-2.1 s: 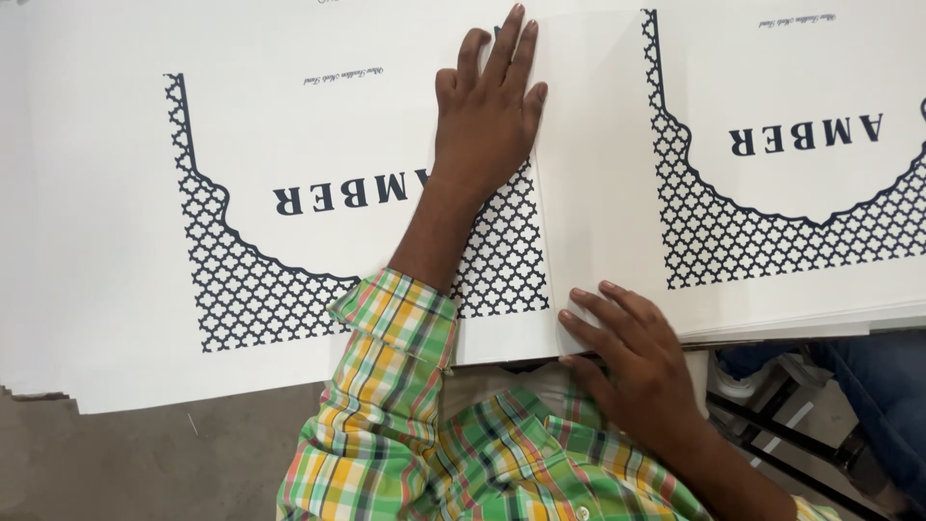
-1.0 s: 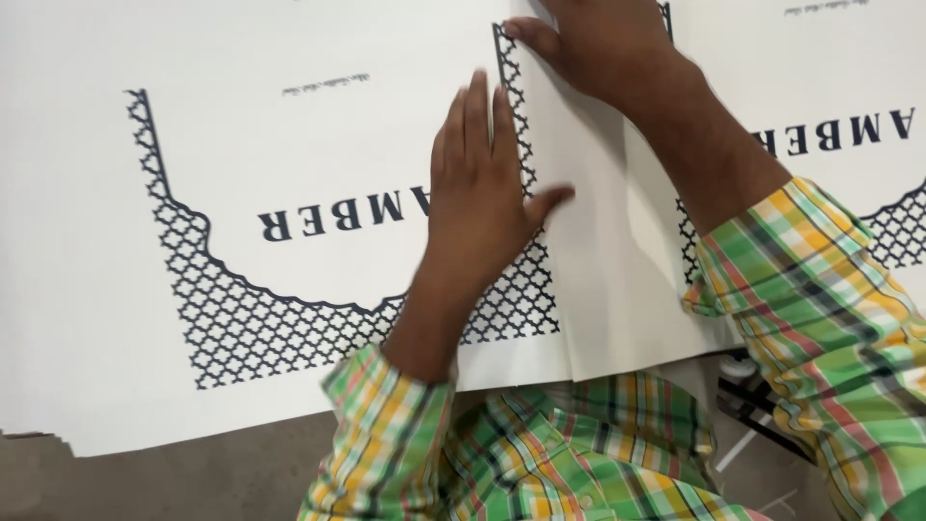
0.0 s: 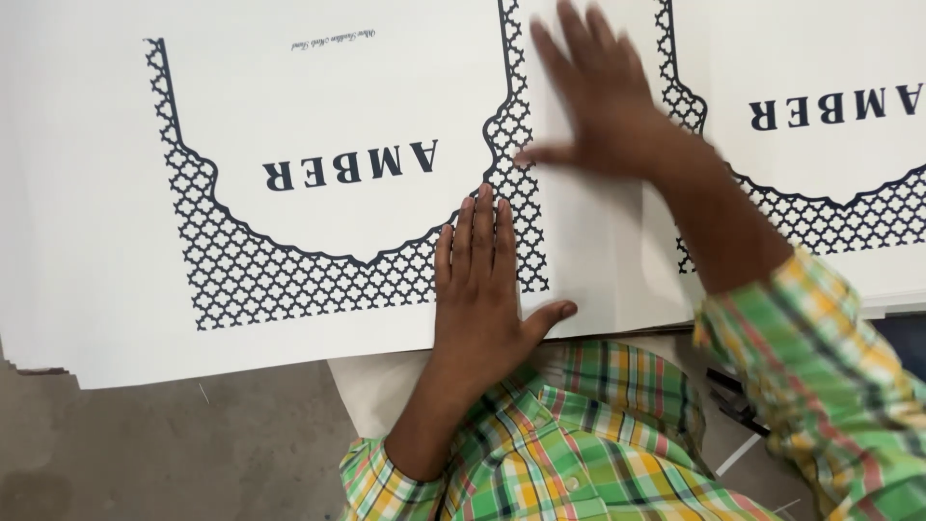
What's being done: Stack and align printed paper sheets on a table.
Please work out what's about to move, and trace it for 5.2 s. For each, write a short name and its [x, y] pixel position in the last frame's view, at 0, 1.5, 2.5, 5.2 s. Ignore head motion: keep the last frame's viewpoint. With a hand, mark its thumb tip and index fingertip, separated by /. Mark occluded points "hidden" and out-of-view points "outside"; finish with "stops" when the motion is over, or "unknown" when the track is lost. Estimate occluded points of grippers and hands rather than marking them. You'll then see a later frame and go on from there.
right hand: [524, 161]/[540, 33] [544, 323]/[553, 190] [507, 134]/[519, 15] [877, 252]/outside

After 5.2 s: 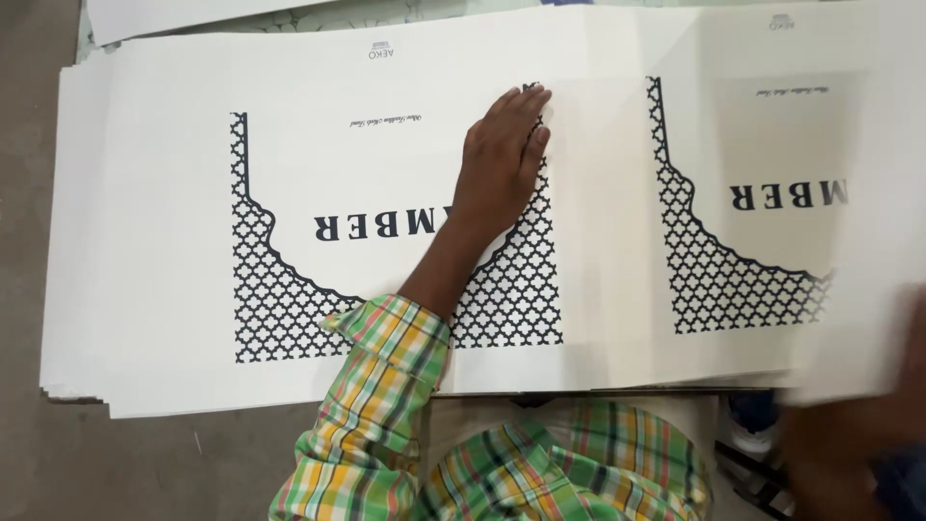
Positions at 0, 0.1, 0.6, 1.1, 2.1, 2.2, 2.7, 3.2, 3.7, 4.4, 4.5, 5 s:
white AMBER printed paper sheet: [886, 217] [828, 192] [803, 207] [807, 200] [788, 203] [787, 202] [780, 202] [771, 202] [768, 203] [787, 198] stops
left hand: [542, 132]/[543, 96] [541, 135]/[542, 96] [561, 151]/[555, 93] [564, 159]/[563, 102] [567, 156]/[554, 96] [568, 159]/[556, 102] [559, 157]/[549, 101] [556, 158]/[545, 103] [555, 156]/[544, 101] [559, 158]/[536, 103] [559, 159]/[535, 104] [569, 157]/[529, 93]
right hand: [830, 307]/[864, 262] [740, 342]/[764, 307] [658, 373]/[653, 341] [655, 366]/[663, 342] [663, 382]/[638, 343] [660, 385]/[634, 343] [657, 383]/[626, 337] [646, 387]/[628, 340] [574, 400]/[573, 361] [569, 404]/[578, 357] [569, 405]/[578, 357] [619, 259]/[587, 215]

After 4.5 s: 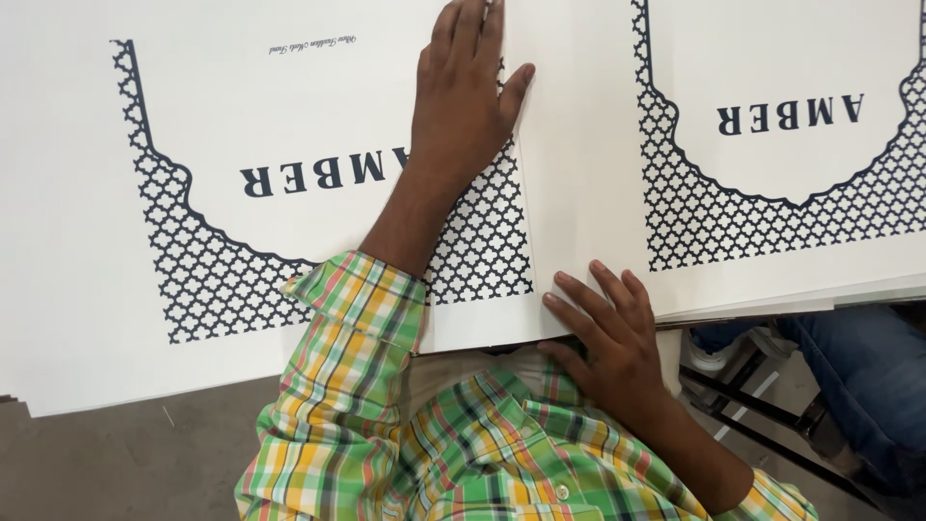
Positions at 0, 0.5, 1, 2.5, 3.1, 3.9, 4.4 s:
white AMBER printed paper sheet: hidden hidden hidden outside [297, 167] [302, 158] [301, 158]
left hand: [527, 71]/[496, 1] [538, 69]/outside [533, 66]/outside outside [384, 362]/[411, 326] [406, 338]/[394, 305] [544, 62]/[537, 12]
right hand: [542, 347]/[551, 298] [594, 188]/[558, 137] outside [562, 352]/[546, 303] [569, 243]/[587, 174] [512, 245]/[531, 171] [522, 248]/[533, 176]

